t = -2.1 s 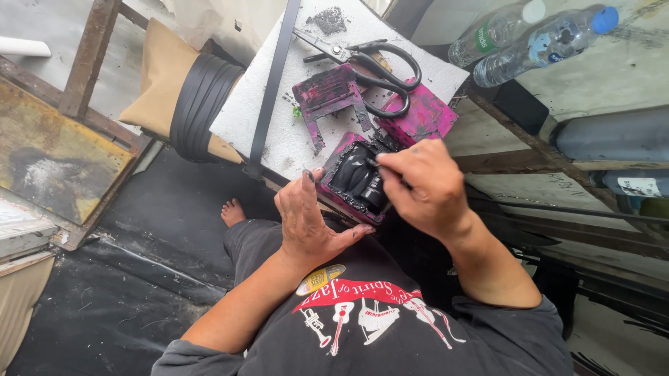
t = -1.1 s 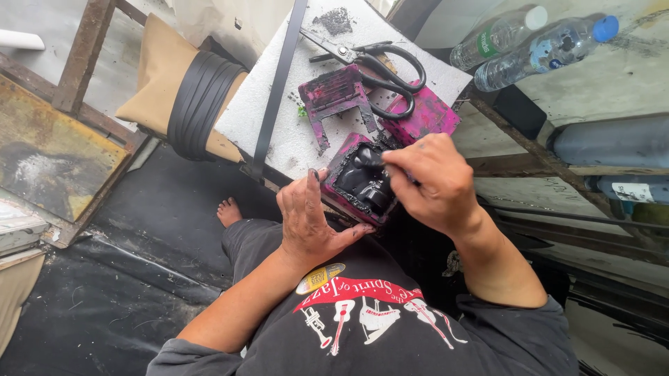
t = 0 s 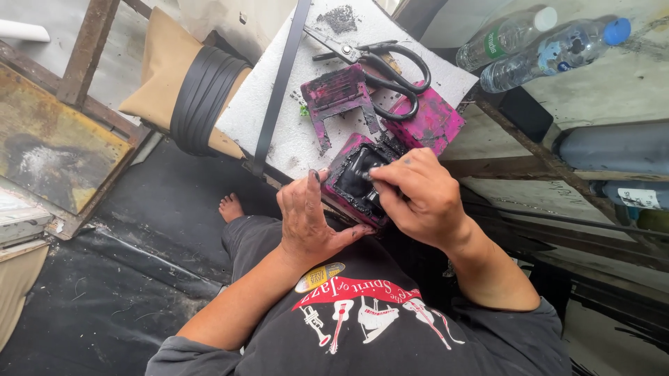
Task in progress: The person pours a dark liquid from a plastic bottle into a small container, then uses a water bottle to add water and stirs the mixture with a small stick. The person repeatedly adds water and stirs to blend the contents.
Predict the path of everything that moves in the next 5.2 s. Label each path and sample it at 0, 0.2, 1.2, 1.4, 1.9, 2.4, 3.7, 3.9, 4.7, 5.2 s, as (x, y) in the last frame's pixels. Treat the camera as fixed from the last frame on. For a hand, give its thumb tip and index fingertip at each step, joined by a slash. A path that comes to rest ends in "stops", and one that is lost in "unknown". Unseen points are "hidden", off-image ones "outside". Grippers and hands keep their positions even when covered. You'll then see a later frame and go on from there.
small ink-coated stirring stick: (368, 175) (372, 173) (376, 170) (377, 188) (386, 161) (400, 159) (399, 165) (389, 172) (396, 158) (378, 179)
left hand: (371, 229)/(312, 171) (371, 228)/(312, 171) (371, 229)/(312, 170) (372, 229)/(312, 170) (370, 228)/(311, 172) (386, 238)/(317, 172) (395, 229)/(306, 159) (394, 230)/(308, 160) stops
right hand: (382, 176)/(376, 176) (383, 176)/(378, 175) (388, 172)/(381, 170) (386, 186)/(381, 183) (397, 163)/(390, 162) (414, 158)/(410, 151) (412, 159)/(405, 155) (402, 167)/(395, 166) (407, 153)/(400, 150) (389, 173)/(381, 171)

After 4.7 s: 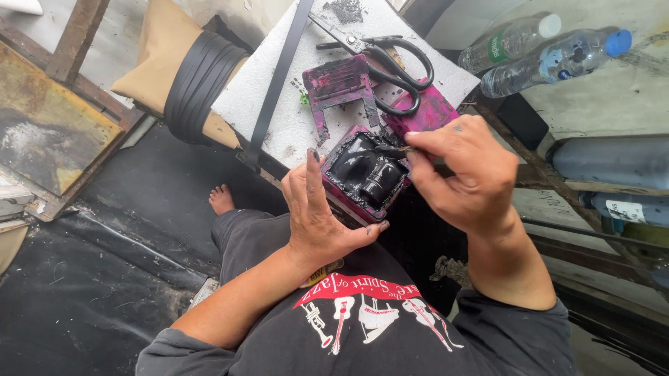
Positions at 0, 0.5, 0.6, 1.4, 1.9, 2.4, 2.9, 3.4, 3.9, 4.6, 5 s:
small ink-coated stirring stick: (398, 149) (378, 169) (367, 162) (360, 182) (377, 161) (377, 149) stops
clear water bottle with blue cap: (554, 63) (554, 63) (554, 63) (554, 63) (554, 63) (554, 63) (554, 63) (627, 90) (525, 174) (503, 171) (505, 172)
left hand: (388, 225)/(307, 150) (387, 225)/(309, 150) (387, 224)/(309, 151) (385, 222)/(310, 152) (386, 223)/(309, 150) (386, 222)/(311, 150) (384, 222)/(317, 157) stops
right hand: (410, 145)/(403, 141) (390, 164)/(382, 161) (383, 159)/(374, 157) (378, 168)/(370, 165) (389, 160)/(380, 159) (390, 149)/(391, 137) (533, 83)/(593, 91) (583, 91)/(649, 81) (497, 185)/(486, 151) (478, 176)/(462, 150) (478, 177)/(463, 150)

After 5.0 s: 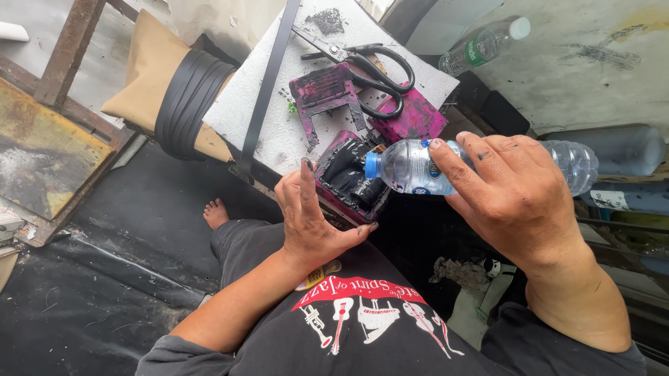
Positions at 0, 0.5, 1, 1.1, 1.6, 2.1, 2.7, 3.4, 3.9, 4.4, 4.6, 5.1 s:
small ink-coated stirring stick: (363, 155) (363, 155) (363, 155) (363, 155) (363, 155) (363, 155) (348, 193) (360, 170) (356, 171) (357, 171) (344, 186) (359, 169)
clear water bottle with blue cap: (479, 167) (474, 171) (542, 126) (572, 105) (524, 68) stops
right hand: (457, 174)/(438, 149) (448, 177)/(440, 149) (505, 141)/(554, 109) (537, 116)/(586, 95) (506, 69)/(550, 70) (389, 157)/(396, 134) (357, 181)/(360, 183) (368, 173)/(368, 174) (372, 167)/(371, 172) (372, 164)/(372, 172) (359, 177)/(360, 182) (368, 169)/(367, 175)

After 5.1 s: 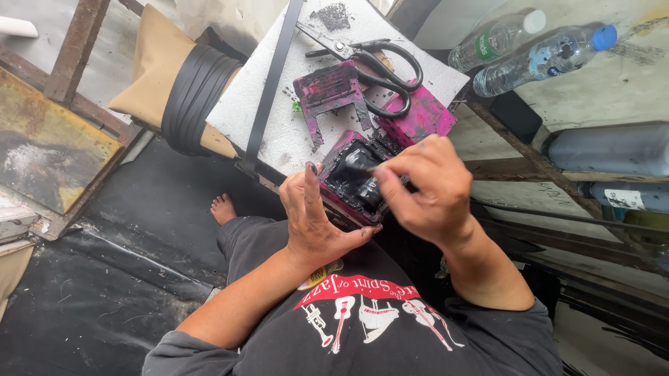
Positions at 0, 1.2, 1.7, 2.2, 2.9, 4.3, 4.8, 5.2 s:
small ink-coated stirring stick: (367, 169) (372, 169) (352, 183) (375, 190) (360, 164) (370, 192) (349, 191) (345, 188)
right hand: (375, 170)/(375, 177) (381, 172)/(381, 174) (368, 173)/(368, 179) (383, 184)/(384, 185) (373, 162)/(374, 162) (378, 189)/(378, 190) (362, 187)/(362, 188) (361, 183)/(362, 185)

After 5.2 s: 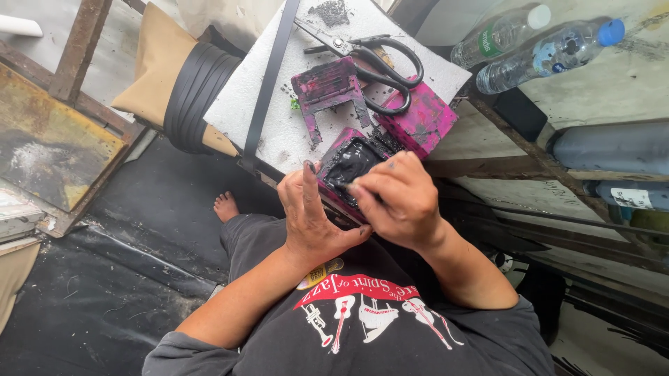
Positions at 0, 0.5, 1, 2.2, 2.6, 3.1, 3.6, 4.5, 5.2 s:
small ink-coated stirring stick: (344, 186) (375, 162) (383, 163) (370, 159) (375, 161) (366, 158) (379, 155) stops
right hand: (359, 181)/(360, 183) (387, 164)/(387, 167) (389, 166)/(389, 170) (384, 158)/(383, 164) (390, 155)/(388, 162) (382, 150)/(382, 159) (387, 144)/(390, 154) (386, 140)/(389, 149) (392, 144)/(394, 153)

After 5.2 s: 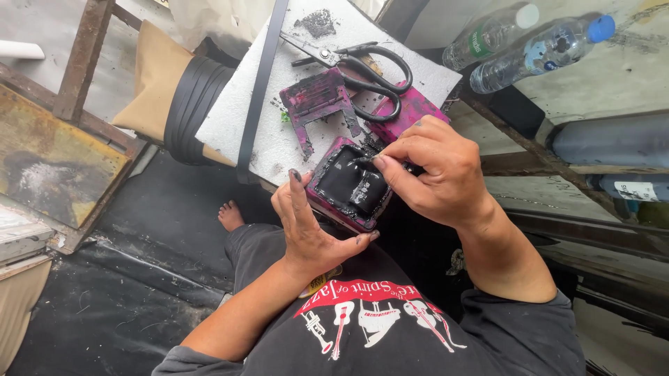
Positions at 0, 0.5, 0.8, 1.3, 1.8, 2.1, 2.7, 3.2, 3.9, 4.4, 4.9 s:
small ink-coated stirring stick: (368, 160) (358, 162) (356, 158) (352, 193) (348, 185) (352, 182) (356, 224) (356, 227) (361, 234) (352, 221) (370, 174)
right hand: (381, 153)/(383, 162) (366, 155)/(374, 165) (363, 153)/(367, 161) (359, 188)/(362, 194) (358, 182)/(361, 189) (365, 185)/(363, 185) (366, 233)/(361, 231) (365, 232)/(362, 227) (374, 245)/(368, 241) (357, 221)/(353, 217) (379, 179)/(378, 179)

